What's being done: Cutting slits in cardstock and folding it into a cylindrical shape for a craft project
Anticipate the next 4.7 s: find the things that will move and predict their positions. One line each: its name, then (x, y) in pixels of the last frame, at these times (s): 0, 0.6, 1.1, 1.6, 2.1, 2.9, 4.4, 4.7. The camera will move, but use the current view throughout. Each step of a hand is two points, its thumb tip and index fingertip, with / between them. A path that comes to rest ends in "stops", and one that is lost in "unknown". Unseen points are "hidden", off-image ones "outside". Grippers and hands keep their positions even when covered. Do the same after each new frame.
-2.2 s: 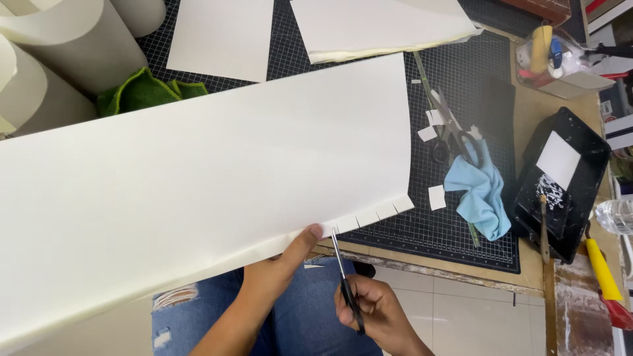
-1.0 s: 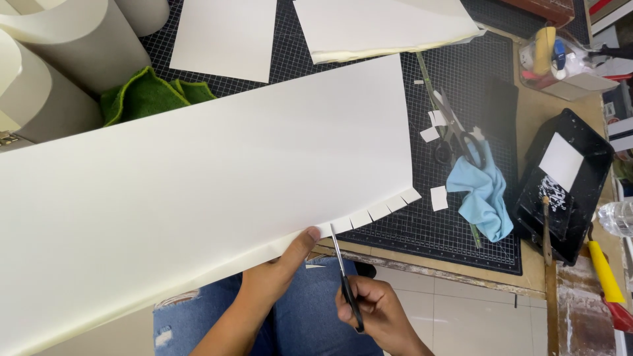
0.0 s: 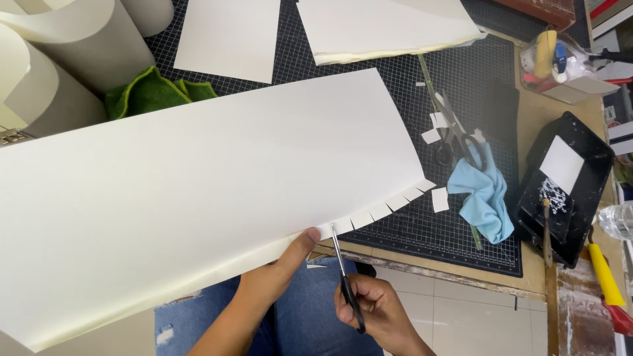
left hand: (313, 232)/(310, 226) (314, 228)/(310, 221) (305, 231)/(304, 223) (309, 234)/(304, 230) (308, 233)/(303, 232) (302, 230)/(299, 221) (294, 234)/(291, 219) (295, 230)/(287, 216)
right hand: (337, 308)/(345, 314) (335, 314)/(342, 316) (337, 300)/(342, 305) (331, 306)/(337, 312) (330, 308)/(344, 312) (330, 305)/(338, 310) (329, 296)/(337, 303) (333, 301)/(333, 306)

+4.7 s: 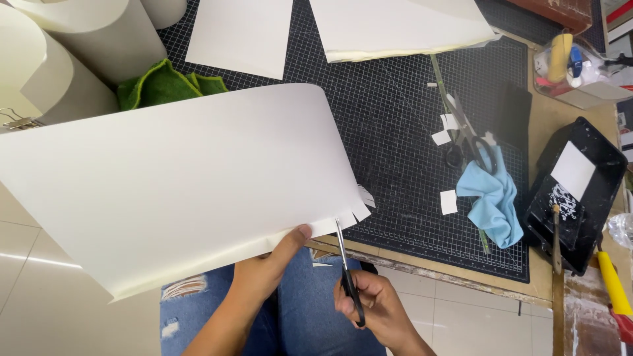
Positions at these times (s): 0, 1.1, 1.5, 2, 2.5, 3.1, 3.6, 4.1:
white cardstock with slit edge: (203, 182) (209, 188) (208, 183) (221, 182) (224, 180) (225, 181) (234, 181) (239, 177)
left hand: (304, 228)/(296, 214) (311, 229)/(303, 217) (313, 226)/(305, 211) (303, 228)/(305, 226) (308, 231)/(305, 225) (306, 227)/(303, 217) (301, 230)/(308, 222) (302, 231)/(300, 222)
right hand: (341, 301)/(340, 305) (327, 305)/(341, 311) (329, 307)/(338, 315) (332, 303)/(341, 310) (331, 305)/(342, 311) (333, 306)/(339, 315) (331, 297)/(340, 303) (329, 304)/(339, 310)

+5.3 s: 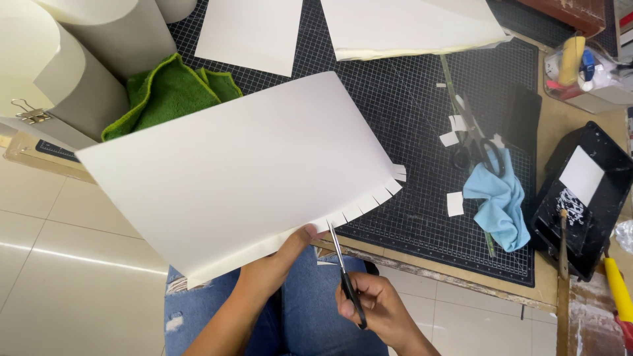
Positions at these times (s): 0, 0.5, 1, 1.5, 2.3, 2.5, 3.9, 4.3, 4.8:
white cardstock with slit edge: (247, 173) (263, 163) (267, 164) (269, 164) (282, 157) (286, 159) (304, 152) stops
left hand: (310, 227)/(311, 219) (303, 229)/(304, 220) (306, 228)/(301, 213) (305, 229)/(302, 221) (299, 227)/(294, 211) (302, 228)/(295, 208) (300, 229)/(297, 218) stops

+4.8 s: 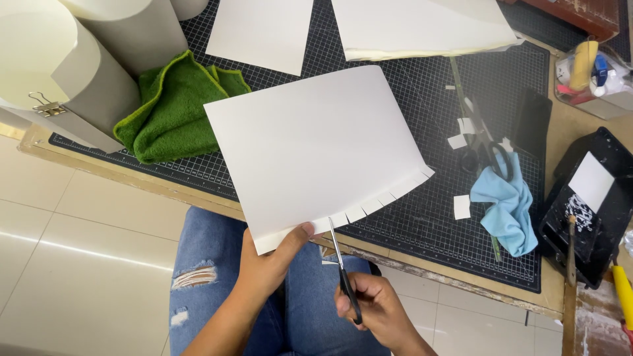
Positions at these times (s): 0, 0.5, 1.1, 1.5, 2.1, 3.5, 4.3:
white cardstock with slit edge: (315, 153) (327, 148) (326, 146) (326, 147) (332, 146) (335, 147) (336, 143)
left hand: (309, 228)/(305, 220) (307, 230)/(310, 230) (307, 226)/(313, 226) (306, 226)/(312, 224) (307, 227)/(314, 218) (311, 227)/(319, 221) (297, 226)/(301, 239)

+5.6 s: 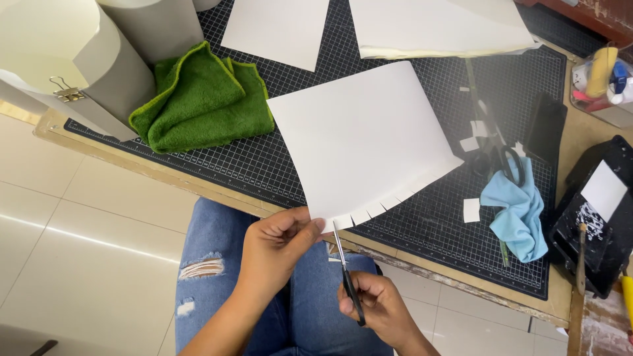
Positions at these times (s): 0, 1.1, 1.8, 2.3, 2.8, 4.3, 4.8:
white cardstock with slit edge: (358, 141) (336, 131) outside outside outside (446, 16) (446, 16)
black-handled scissors: (346, 273) (341, 286) (384, 258) (413, 242) hidden (493, 198) (493, 198)
plain white cardstock sheet: (276, 29) (276, 29) (276, 29) (276, 29) (276, 29) (276, 29) outside
left hand: (321, 225)/(327, 216) (272, 172)/(276, 157) outside outside (377, 13)/(377, 4) (299, 47)/(313, 28) (297, 30)/(305, 9)
right hand: (338, 301)/(346, 307) (332, 310)/(366, 312) (371, 275)/(397, 281) (404, 257)/(423, 267) unknown

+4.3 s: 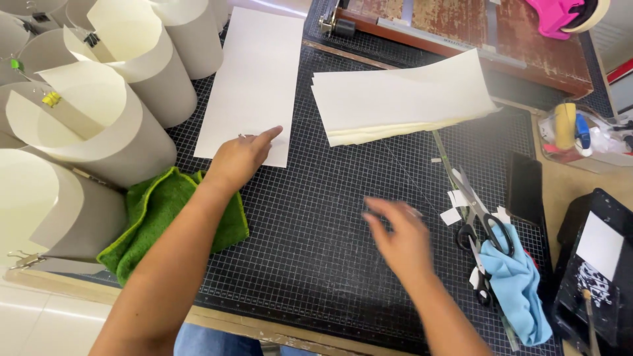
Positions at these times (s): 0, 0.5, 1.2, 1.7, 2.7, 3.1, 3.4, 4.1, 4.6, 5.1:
plain white cardstock sheet: (255, 81) (256, 81) (265, 82) (318, 230) (315, 241) (312, 239) (308, 238) (303, 238) (302, 236) (300, 233)
left hand: (267, 147)/(278, 128) (260, 139)/(265, 122) (253, 152)/(265, 152) (211, 299)/(211, 272) (383, 316)/(385, 311) (387, 305)/(384, 301) (386, 300)/(380, 298) (378, 296)/(373, 298) (381, 297)/(375, 295) (379, 294)/(371, 288)
right hand: (369, 218)/(369, 202) (276, 137)/(268, 116) (291, 144)/(281, 137) (381, 260)/(375, 253) (417, 325)/(415, 324) (425, 322)/(426, 319) (430, 319)/(431, 316) (434, 314)/(435, 315) stops

